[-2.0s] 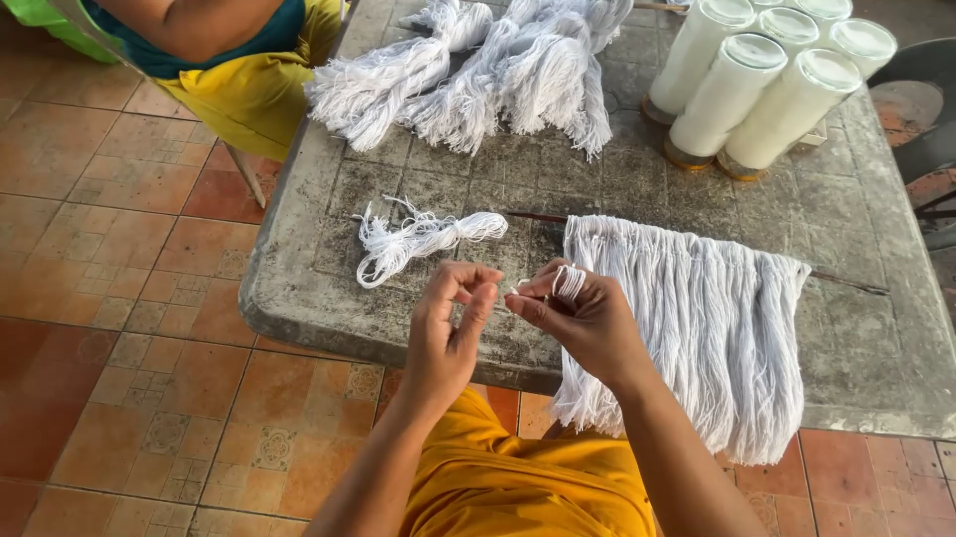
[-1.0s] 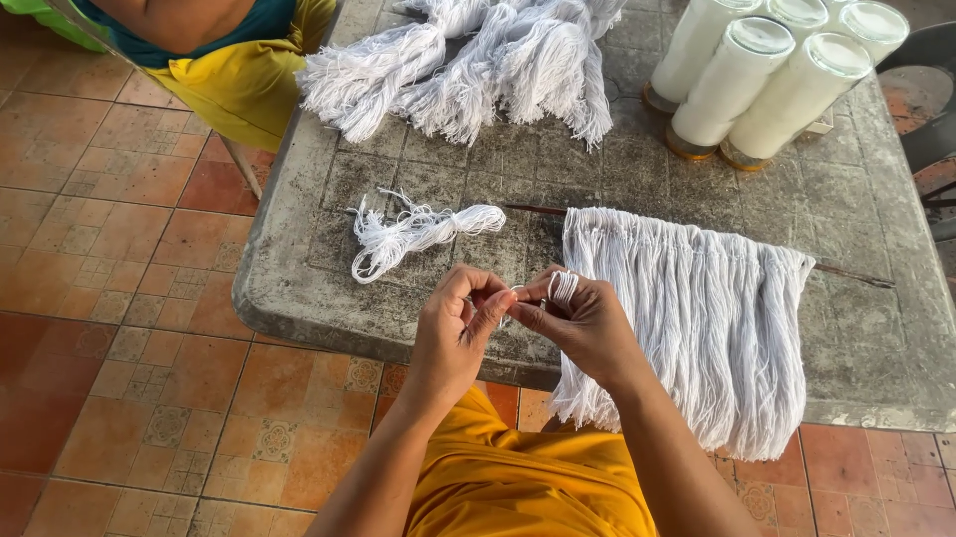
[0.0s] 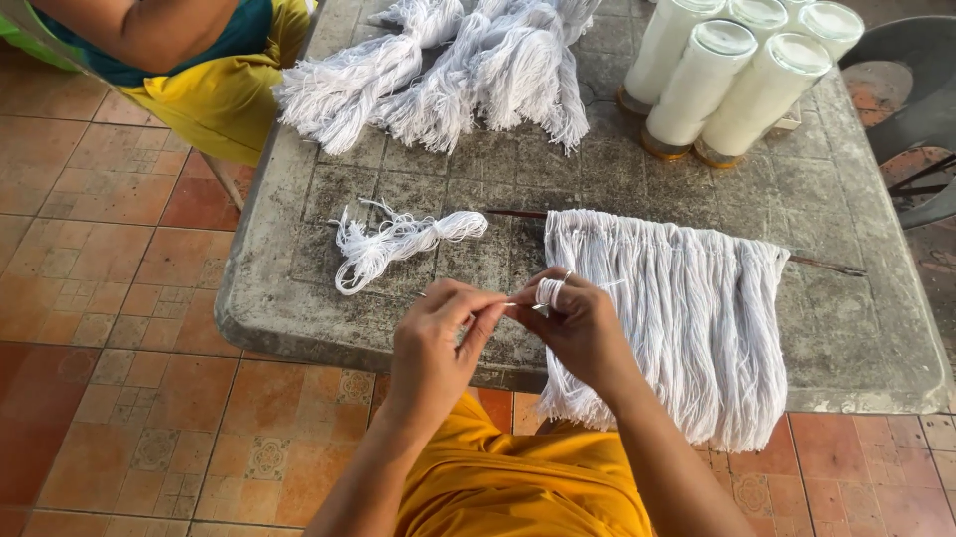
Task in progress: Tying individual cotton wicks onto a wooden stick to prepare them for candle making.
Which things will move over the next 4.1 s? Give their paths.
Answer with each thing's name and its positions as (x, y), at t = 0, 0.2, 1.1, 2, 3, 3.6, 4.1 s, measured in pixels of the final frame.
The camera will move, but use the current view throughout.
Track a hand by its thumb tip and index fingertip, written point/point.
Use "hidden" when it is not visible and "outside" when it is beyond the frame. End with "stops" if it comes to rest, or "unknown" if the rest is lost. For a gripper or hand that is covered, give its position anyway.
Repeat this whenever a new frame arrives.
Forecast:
bunch of looped white wicks: (548, 294) (563, 296) (586, 313) (606, 299) (600, 303) (593, 309) (609, 300)
single white cotton wick: (511, 304) (520, 309) (465, 350) (556, 305) (561, 304) (542, 309) (569, 311)
left hand: (493, 309)/(498, 306) (422, 289)/(431, 282) (529, 336)/(533, 330) (545, 307)/(543, 310) (553, 307)/(552, 308) (524, 303)/(533, 311) (552, 320)/(554, 326)
right hand: (508, 312)/(511, 307) (525, 314)/(526, 307) (537, 349)/(526, 330) (550, 312)/(560, 306) (571, 306)/(564, 315) (561, 317)/(557, 322) (576, 314)/(556, 309)

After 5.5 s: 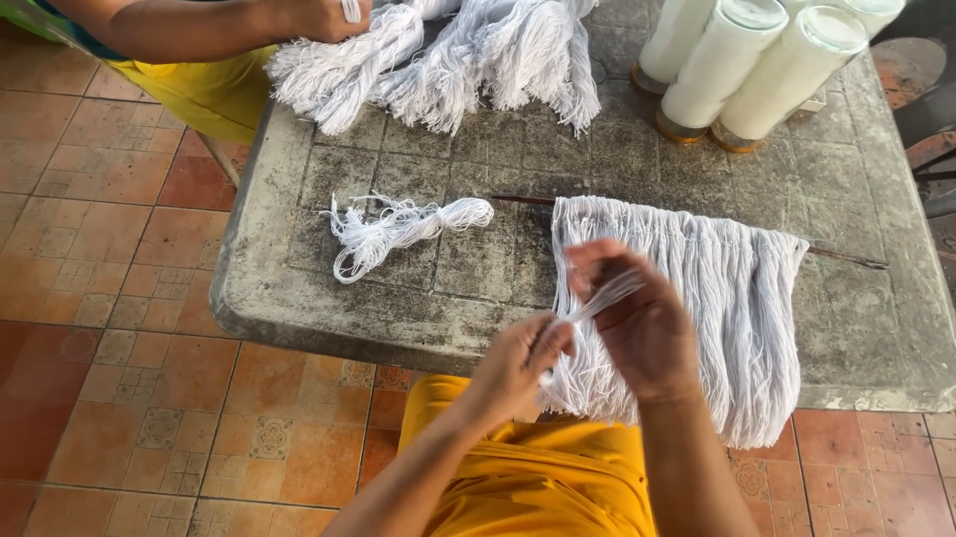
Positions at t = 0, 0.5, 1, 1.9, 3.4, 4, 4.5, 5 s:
bunch of looped white wicks: (605, 298) (526, 210) (493, 215) (668, 376) (484, 283) (487, 279) (527, 290) (737, 272)
single white cotton wick: hidden hidden hidden (496, 309) (537, 286) (542, 284) (489, 290) (560, 260)
left hand: (568, 335)/(567, 361) (440, 227)/(440, 219) (441, 226)/(447, 219) (447, 244)/(452, 232) (428, 282)/(421, 293) (423, 278)/(413, 281) (454, 280)/(467, 272) (422, 277)/(432, 279)
right hand: (646, 264)/(596, 245) (490, 234)/(493, 221) (471, 241)/(472, 235) (642, 429)/(633, 430) (462, 311)/(473, 304) (457, 293)/(465, 298) (482, 307)/(492, 313) (720, 241)/(701, 249)

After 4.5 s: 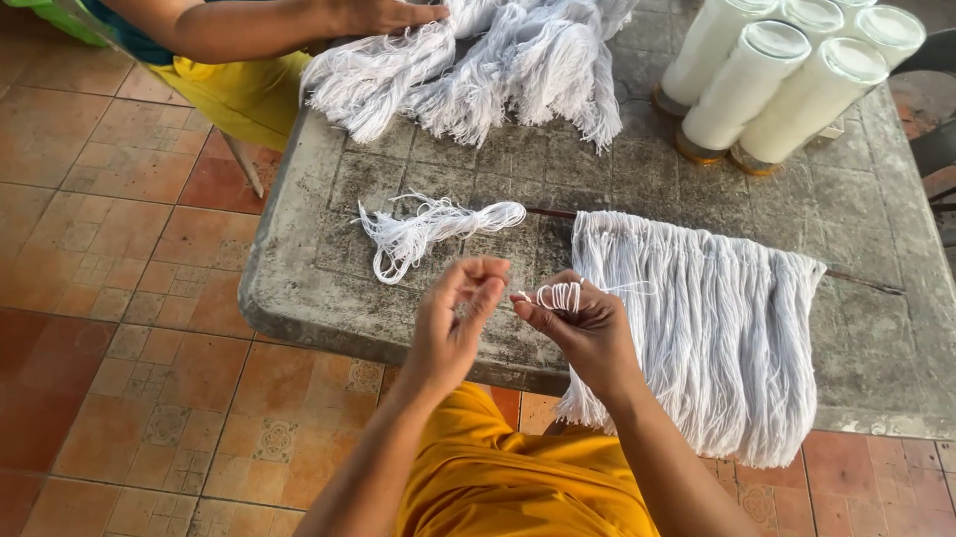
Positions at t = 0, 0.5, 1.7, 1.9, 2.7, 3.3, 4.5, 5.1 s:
bunch of looped white wicks: (560, 297) (767, 289) (660, 313) (645, 311) (632, 308) (619, 313) (604, 318) (625, 310)
single white cotton wick: (523, 295) (593, 270) (525, 318) (532, 325) (582, 300) (556, 305) (594, 303) (581, 290)
left hand: (494, 283)/(505, 277) (459, 280)/(466, 282) (562, 318)/(567, 305) (559, 308)/(574, 300) (575, 309)/(572, 306) (534, 295)/(543, 306) (581, 302)/(584, 293) (583, 328)/(582, 332)
right hand: (516, 311)/(525, 318) (750, 258)/(730, 266) (585, 315)/(582, 306) (568, 316)/(575, 309) (582, 306)/(582, 315) (585, 313)/(576, 323) (599, 311)/(583, 338) (670, 287)/(610, 250)

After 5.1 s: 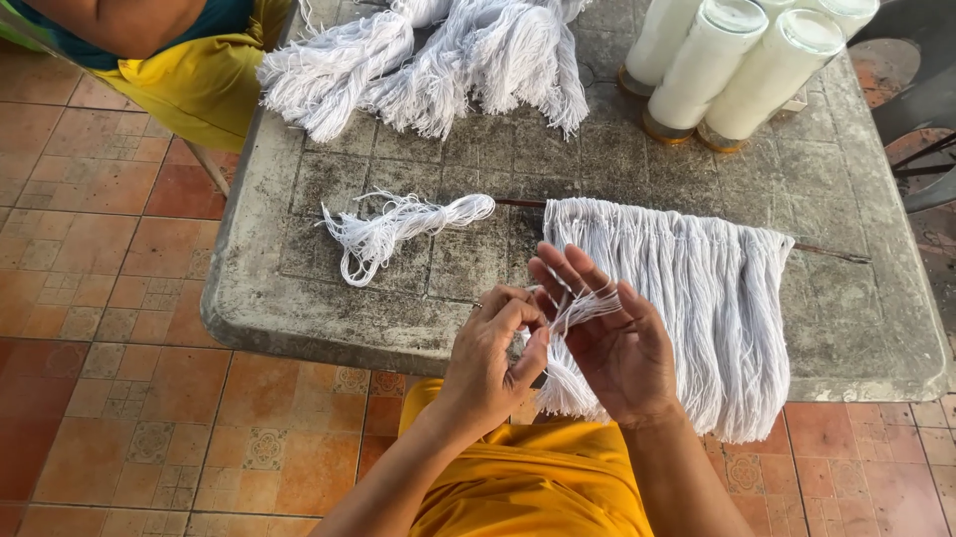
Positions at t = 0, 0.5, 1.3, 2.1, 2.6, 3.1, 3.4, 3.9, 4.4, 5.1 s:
small bundle of white cotton wicks: (405, 221) (405, 221) (405, 221) (405, 221) (405, 221) (392, 233) stops
bunch of looped white wicks: (583, 309) (533, 335) (551, 349) (596, 323) (582, 323) (530, 292) (516, 224) (674, 349) (695, 271) (484, 298)
single white cotton wick: (538, 291) (565, 305) (575, 311) (570, 321) (512, 316) (466, 324) (473, 326) hidden hidden hidden
single white cotton wick: hidden hidden hidden hidden hidden hidden hidden (465, 283) (576, 270) (519, 295)
left hand: (542, 329)/(542, 333) (552, 314)/(545, 305) (565, 321)/(565, 330) (542, 332)/(551, 331) (505, 330)/(511, 309) (446, 253)/(452, 237) (445, 250)/(453, 235) (450, 237)/(452, 232) (500, 306)/(521, 267) (389, 303)/(386, 301)
right hand: (624, 283)/(565, 247) (587, 298)/(533, 268) (589, 312)/(550, 272) (640, 292)/(598, 276) (623, 285)/(597, 273) (525, 226)/(516, 251) (471, 243)/(492, 239) (590, 362)/(602, 362) (636, 255)/(643, 271) (453, 327)/(462, 305)

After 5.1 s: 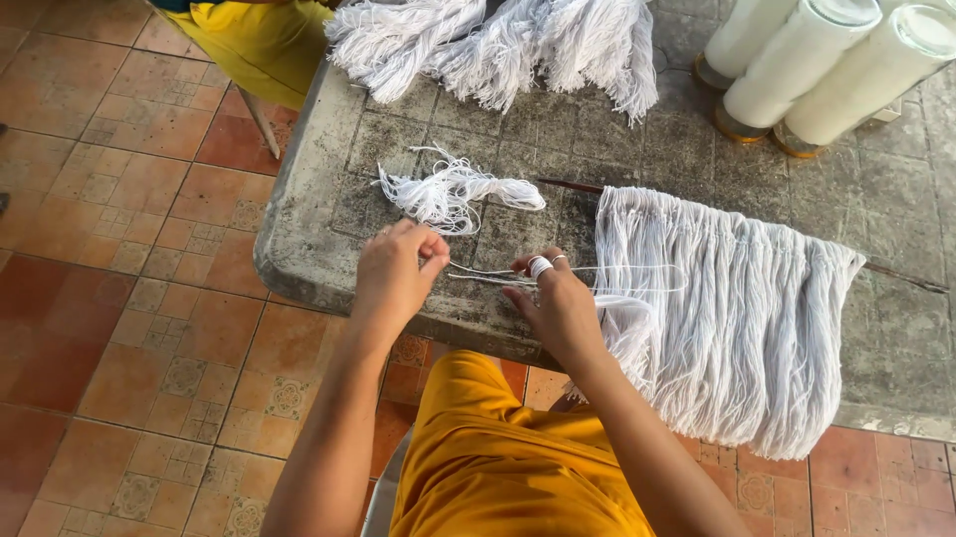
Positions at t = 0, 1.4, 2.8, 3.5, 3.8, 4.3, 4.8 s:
bunch of looped white wicks: (541, 268) (827, 289) (660, 290) (660, 288) (654, 289) (634, 292) (642, 280)
single white cotton wick: (575, 270) (633, 264) (516, 361) (602, 285) (613, 283) (588, 292) (598, 293)
left hand: (443, 263)/(441, 260) (495, 269)/(513, 270) (571, 296)/(579, 291) (592, 283)/(587, 282) (605, 290)/(606, 288) (573, 281)/(577, 289) (587, 286)/(583, 298)
right hand: (506, 293)/(517, 273) (758, 246)/(774, 272) (590, 308)/(594, 300) (600, 291)/(608, 294) (614, 292)/(607, 303) (610, 289)/(597, 302) (589, 291)/(576, 280)

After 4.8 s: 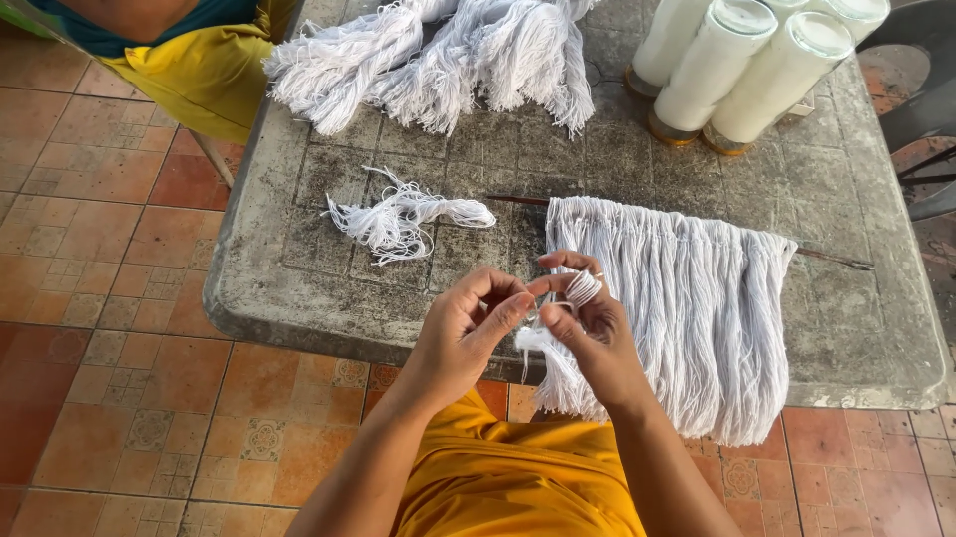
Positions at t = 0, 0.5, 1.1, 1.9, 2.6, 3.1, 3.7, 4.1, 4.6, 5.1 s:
small bundle of white cotton wicks: (405, 213) (405, 213) (405, 213) (396, 212) (385, 220) (400, 220) (399, 221) (394, 211) (402, 222) (402, 222)
bunch of looped white wicks: (581, 289) (588, 287) (580, 293) (573, 250) (499, 214) (565, 221) (504, 239) (721, 463) (702, 250) (512, 271)
single white cotton wick: hidden hidden hidden hidden hidden hidden hidden (504, 382) (566, 271) (540, 284)
left hand: (529, 301)/(528, 312) (521, 316)/(521, 334) (548, 311)/(546, 309) (438, 242)/(439, 223) (431, 249)/(431, 231) (438, 247)/(443, 233) (438, 246)/(443, 233) (431, 225)/(431, 225) (471, 290)/(491, 275) (431, 291)/(425, 284)
right hand: (530, 305)/(521, 295) (528, 293)/(532, 292) (617, 270)/(560, 231) (567, 211)/(547, 227) (481, 235)/(481, 230) (531, 245)/(535, 239) (486, 258)/(493, 259) (673, 521)/(661, 502) (650, 251)/(650, 244) (483, 298)/(486, 287)

